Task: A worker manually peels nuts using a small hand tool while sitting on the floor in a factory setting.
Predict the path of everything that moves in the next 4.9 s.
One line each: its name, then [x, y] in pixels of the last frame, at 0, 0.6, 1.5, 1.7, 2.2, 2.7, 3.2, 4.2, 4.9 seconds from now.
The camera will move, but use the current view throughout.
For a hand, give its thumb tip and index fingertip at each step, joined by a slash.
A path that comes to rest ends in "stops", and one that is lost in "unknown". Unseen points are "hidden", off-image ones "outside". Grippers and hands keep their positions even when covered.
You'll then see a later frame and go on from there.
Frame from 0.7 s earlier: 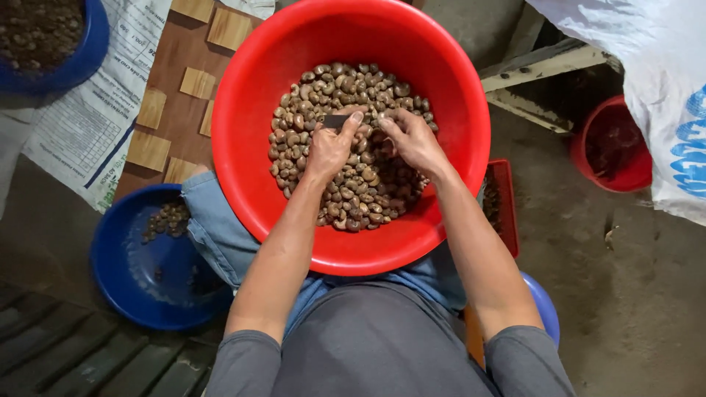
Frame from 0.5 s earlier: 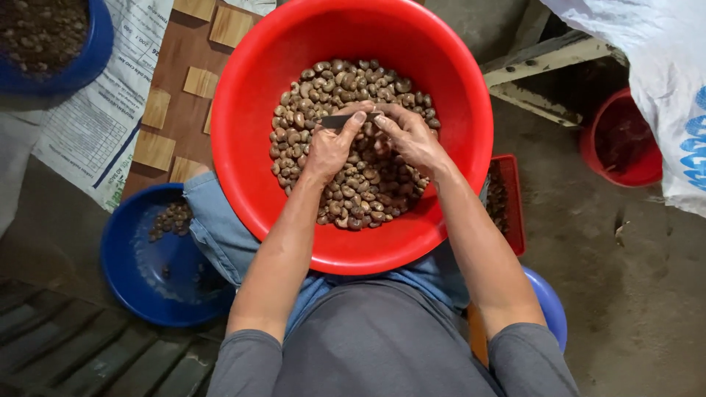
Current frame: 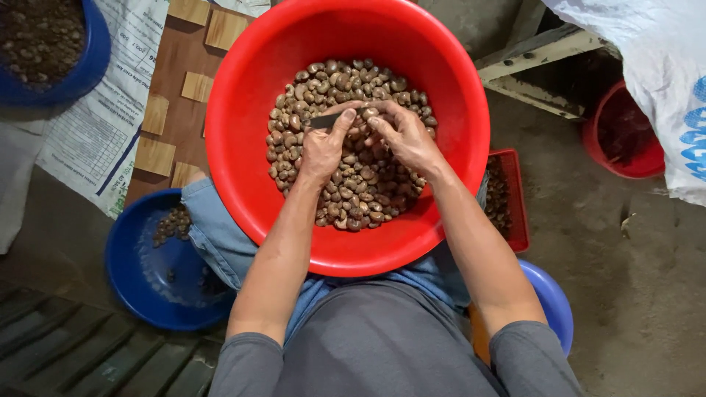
brown cashew nut: [370, 114] [366, 118] [361, 117] [363, 122] [364, 120] [364, 121] [365, 122] [378, 126] [379, 122]
left hand: [355, 111]/[361, 103] [354, 113]/[361, 108] [339, 110]/[346, 102] [351, 116]/[358, 108] [353, 119]/[360, 110] [351, 118]/[360, 109] [350, 117]/[357, 109] [356, 119]/[366, 112] [357, 119]/[365, 111]
right hand: [374, 120]/[367, 108] [372, 125]/[372, 114] [369, 127]/[370, 113] [373, 122]/[371, 118] [368, 126]/[364, 125] [370, 129]/[368, 124] [368, 127]/[366, 123] [368, 128]/[368, 123] [370, 127]/[373, 119]

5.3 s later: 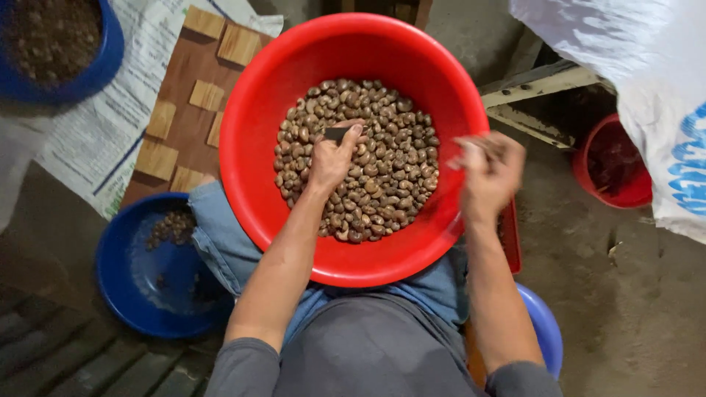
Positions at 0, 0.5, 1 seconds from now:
small dark peeling knife: [336, 133] [350, 141] [354, 142]
left hand: [354, 130]/[363, 123] [367, 142]/[371, 140] [368, 141]/[368, 143]
right hand: [471, 141]/[491, 136] [501, 298]/[500, 304] [515, 188]/[521, 179]

